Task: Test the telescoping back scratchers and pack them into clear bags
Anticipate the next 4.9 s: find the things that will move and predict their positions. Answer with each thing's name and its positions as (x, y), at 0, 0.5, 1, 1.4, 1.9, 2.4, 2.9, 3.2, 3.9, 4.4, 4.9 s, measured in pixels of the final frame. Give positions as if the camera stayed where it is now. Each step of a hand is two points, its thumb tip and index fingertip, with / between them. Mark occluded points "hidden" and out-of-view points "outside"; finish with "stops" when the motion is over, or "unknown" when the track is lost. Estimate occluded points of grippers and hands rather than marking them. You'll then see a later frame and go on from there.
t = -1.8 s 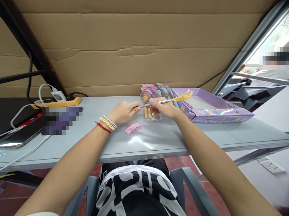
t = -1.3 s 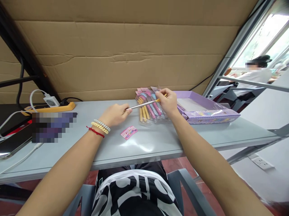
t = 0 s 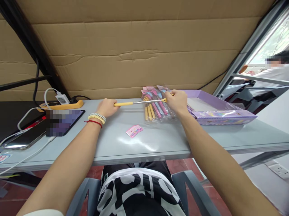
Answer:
yellow telescoping back scratcher: (141, 102) (145, 103) (149, 105) (150, 105) (151, 106) (153, 105) (159, 108) (156, 111) stops
left hand: (120, 106)/(117, 110) (123, 106)/(120, 109) (139, 109)/(133, 111) (143, 107)/(137, 112) (144, 109)/(140, 112) (145, 109)/(141, 112) (155, 117)/(145, 124) (159, 125)/(150, 130) (158, 124)/(152, 130) (158, 127)/(151, 132) (157, 127)/(153, 132)
right hand: (166, 94)/(168, 100) (166, 98)/(170, 103) (164, 100)/(169, 103) (161, 100)/(165, 104) (162, 102)/(165, 103) (161, 101)/(167, 102) (173, 80)/(173, 83) (155, 72)/(154, 88) (147, 75)/(154, 89) (149, 77)/(154, 91) (151, 79)/(157, 90)

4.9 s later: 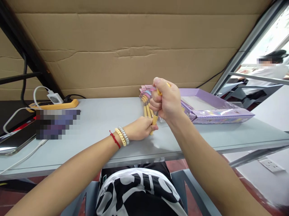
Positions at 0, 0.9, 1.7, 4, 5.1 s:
yellow telescoping back scratcher: (157, 112) (149, 105) (136, 89) (136, 97) (136, 103)
small pink label card with white back: (134, 130) (134, 130) (133, 131) hidden (156, 100)
left hand: (158, 126)/(153, 132) (142, 111)/(140, 110) (132, 99)/(133, 101) (131, 103)/(131, 105) (133, 107)/(133, 108)
right hand: (152, 75)/(158, 87) (140, 104)/(141, 110) (138, 130)/(136, 120) unknown

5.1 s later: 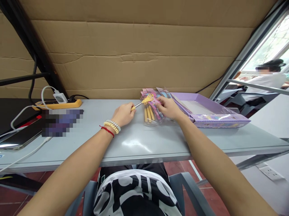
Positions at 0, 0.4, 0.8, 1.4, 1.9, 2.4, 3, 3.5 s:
small pink label card with white back: (155, 103) (147, 107) (152, 99) (151, 97) (152, 96) (153, 96) (153, 97) (139, 126)
right hand: (155, 104)/(156, 105) (149, 108)/(150, 111) (152, 100)/(154, 104) (154, 97)/(156, 100) (157, 95)/(158, 99) (158, 96)/(159, 98) (153, 101)/(154, 96) (164, 96)/(166, 90)

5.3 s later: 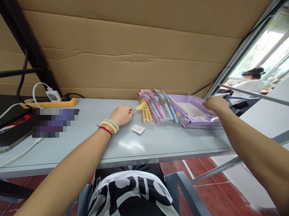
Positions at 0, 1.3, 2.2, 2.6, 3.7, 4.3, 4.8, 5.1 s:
yellow telescoping back scratcher: (132, 110) (131, 102) (142, 97) (137, 103) (149, 96) (150, 94) (146, 96) (139, 104)
clear plastic bag: hidden hidden (128, 110) (127, 111) (133, 107) (135, 104) (134, 103) (122, 96)
left hand: (132, 112)/(131, 114) (133, 99)/(133, 101) (134, 119)/(134, 113) (135, 120)/(134, 116) (130, 103)/(134, 100) (125, 106)/(126, 99) (137, 108)/(133, 114) (125, 101)/(125, 103)
right hand: (205, 104)/(207, 103) (134, 115)/(133, 111) (142, 108)/(147, 111) (147, 118)/(147, 115) (142, 100)/(145, 110) (141, 112)/(152, 107) (140, 111)/(149, 109) (142, 108)/(148, 110)

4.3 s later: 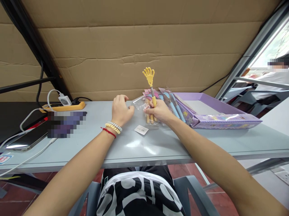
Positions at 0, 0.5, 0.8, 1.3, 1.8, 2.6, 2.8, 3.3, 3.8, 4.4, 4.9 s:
yellow telescoping back scratcher: (153, 94) (149, 96) (142, 105) (144, 101) (144, 102) (146, 103) (146, 104) (148, 106) (150, 104) (152, 106) (152, 102)
clear plastic bag: (138, 104) (136, 103) (125, 97) (115, 99) (110, 103) (112, 105) (114, 106) (116, 108) (118, 109) (125, 101) (120, 104)
left hand: (129, 107)/(130, 100) (140, 108)/(137, 114) (128, 102)/(128, 104) (128, 99)/(127, 104) (132, 102)/(130, 104) (135, 106)/(135, 106) (136, 108)/(136, 107) (139, 113)/(137, 115) (143, 113)/(140, 116) (147, 117)/(139, 118) (142, 108)/(138, 111)
right hand: (144, 112)/(155, 107) (143, 111)/(152, 109) (145, 108)/(152, 110) (148, 105)/(150, 108) (150, 106)/(148, 106) (150, 109)/(146, 107) (150, 109)/(144, 108) (150, 110)/(145, 108) (153, 106)/(146, 105) (151, 108)/(146, 108) (154, 104)/(149, 102)

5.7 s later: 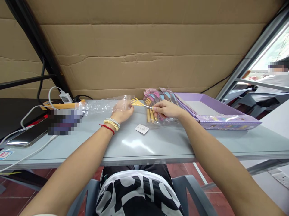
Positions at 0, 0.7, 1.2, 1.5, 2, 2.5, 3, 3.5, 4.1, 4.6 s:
yellow telescoping back scratcher: (149, 107) (151, 109) (160, 95) (148, 103) (151, 96) (152, 97) (154, 97) (151, 99) (151, 101) (157, 99)
clear plastic bag: (106, 106) (122, 101) (125, 104) (132, 107) (135, 107) (122, 111) (121, 112) (120, 112) (121, 113) (113, 116)
left hand: (132, 107)/(130, 109) (141, 113)/(139, 113) (137, 116)/(134, 117) (143, 121)/(140, 121) (142, 112)/(135, 107) (140, 115)/(141, 105) (141, 115)/(142, 106) (142, 116)/(140, 109) (143, 117)/(141, 111) (138, 113)/(134, 108)
right hand: (151, 109)/(157, 116) (154, 112)/(159, 118) (152, 103)/(158, 107) (141, 112)/(147, 114) (148, 108)/(148, 107) (145, 111)/(148, 108) (142, 113)/(152, 109) (144, 115)/(152, 111) (143, 114)/(154, 111) (151, 101)/(154, 103)

